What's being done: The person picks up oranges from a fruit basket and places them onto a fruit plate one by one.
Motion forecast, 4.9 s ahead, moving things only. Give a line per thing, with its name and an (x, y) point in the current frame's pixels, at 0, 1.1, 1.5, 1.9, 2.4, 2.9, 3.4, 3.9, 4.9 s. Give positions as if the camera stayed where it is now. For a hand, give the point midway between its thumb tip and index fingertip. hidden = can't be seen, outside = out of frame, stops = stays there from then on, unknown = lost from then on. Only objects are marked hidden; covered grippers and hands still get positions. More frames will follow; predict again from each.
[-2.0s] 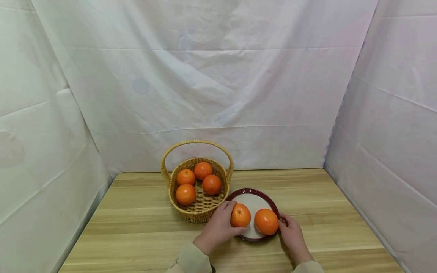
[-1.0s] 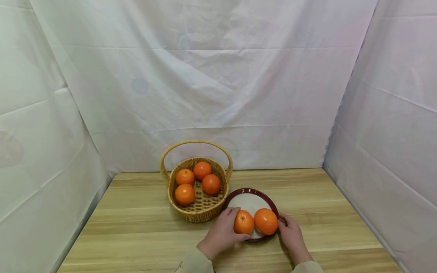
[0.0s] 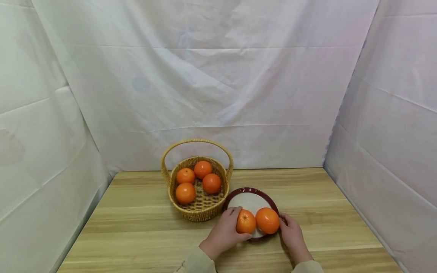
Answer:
orange with a stem mark: (245, 222) (250, 223) (251, 223) (254, 223) (259, 223) (263, 222) stops
smooth orange: (268, 220) (270, 218) (271, 217) (271, 211) (269, 204) (266, 199) (263, 196) (258, 193) (246, 191)
left hand: (247, 223) (252, 224) (253, 225) (256, 225) (261, 224) (267, 221) (271, 219) (269, 218) (256, 208)

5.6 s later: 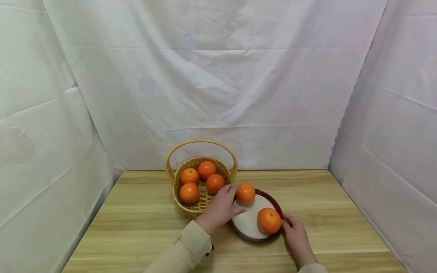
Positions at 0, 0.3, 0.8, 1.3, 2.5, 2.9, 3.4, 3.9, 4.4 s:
left hand: (243, 199) (240, 195) (232, 187) (223, 179) (220, 181) (218, 181) (220, 184) (217, 187) (217, 188)

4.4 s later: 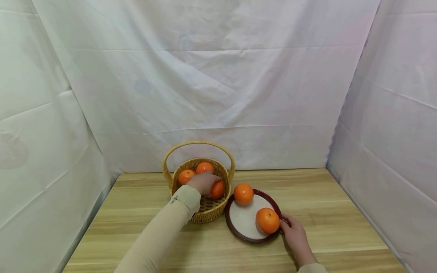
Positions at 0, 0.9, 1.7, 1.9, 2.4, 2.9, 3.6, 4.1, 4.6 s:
reddish orange: (215, 189) (214, 190) (212, 190) (212, 190) (213, 193) (215, 194) (216, 192) (218, 191) (224, 192)
left hand: (215, 189) (216, 188) (215, 189) (215, 189) (216, 192) (217, 194) (218, 191) (220, 190) (227, 191)

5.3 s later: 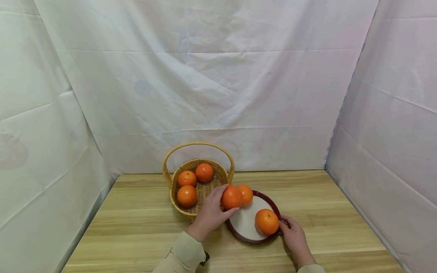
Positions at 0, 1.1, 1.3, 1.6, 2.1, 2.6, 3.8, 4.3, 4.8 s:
smooth orange: (243, 195) (243, 195) (243, 195) (246, 193) (249, 194) (253, 193) (258, 195) stops
reddish orange: (231, 198) (238, 204) (239, 205) (239, 204) (239, 204) (239, 202) stops
left hand: (234, 198) (241, 205) (242, 206) (241, 206) (242, 205) (242, 203) (240, 199) (237, 199) (227, 197)

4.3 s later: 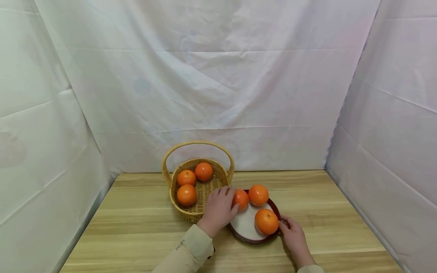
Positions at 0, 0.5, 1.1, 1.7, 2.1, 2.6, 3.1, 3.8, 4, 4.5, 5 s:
left hand: (237, 198) (227, 196) (210, 199) (196, 199) stops

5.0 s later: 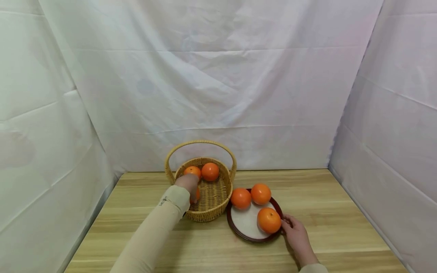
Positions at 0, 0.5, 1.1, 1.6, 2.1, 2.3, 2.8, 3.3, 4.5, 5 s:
glossy orange: (190, 194) (191, 195) (191, 194) (191, 194) (195, 192) (196, 192) (202, 191) (211, 192) (228, 196) (234, 201)
left hand: (196, 196) (196, 195) (195, 197) (194, 200) (199, 192) (199, 191) (205, 191) (214, 191) (232, 196) (238, 200)

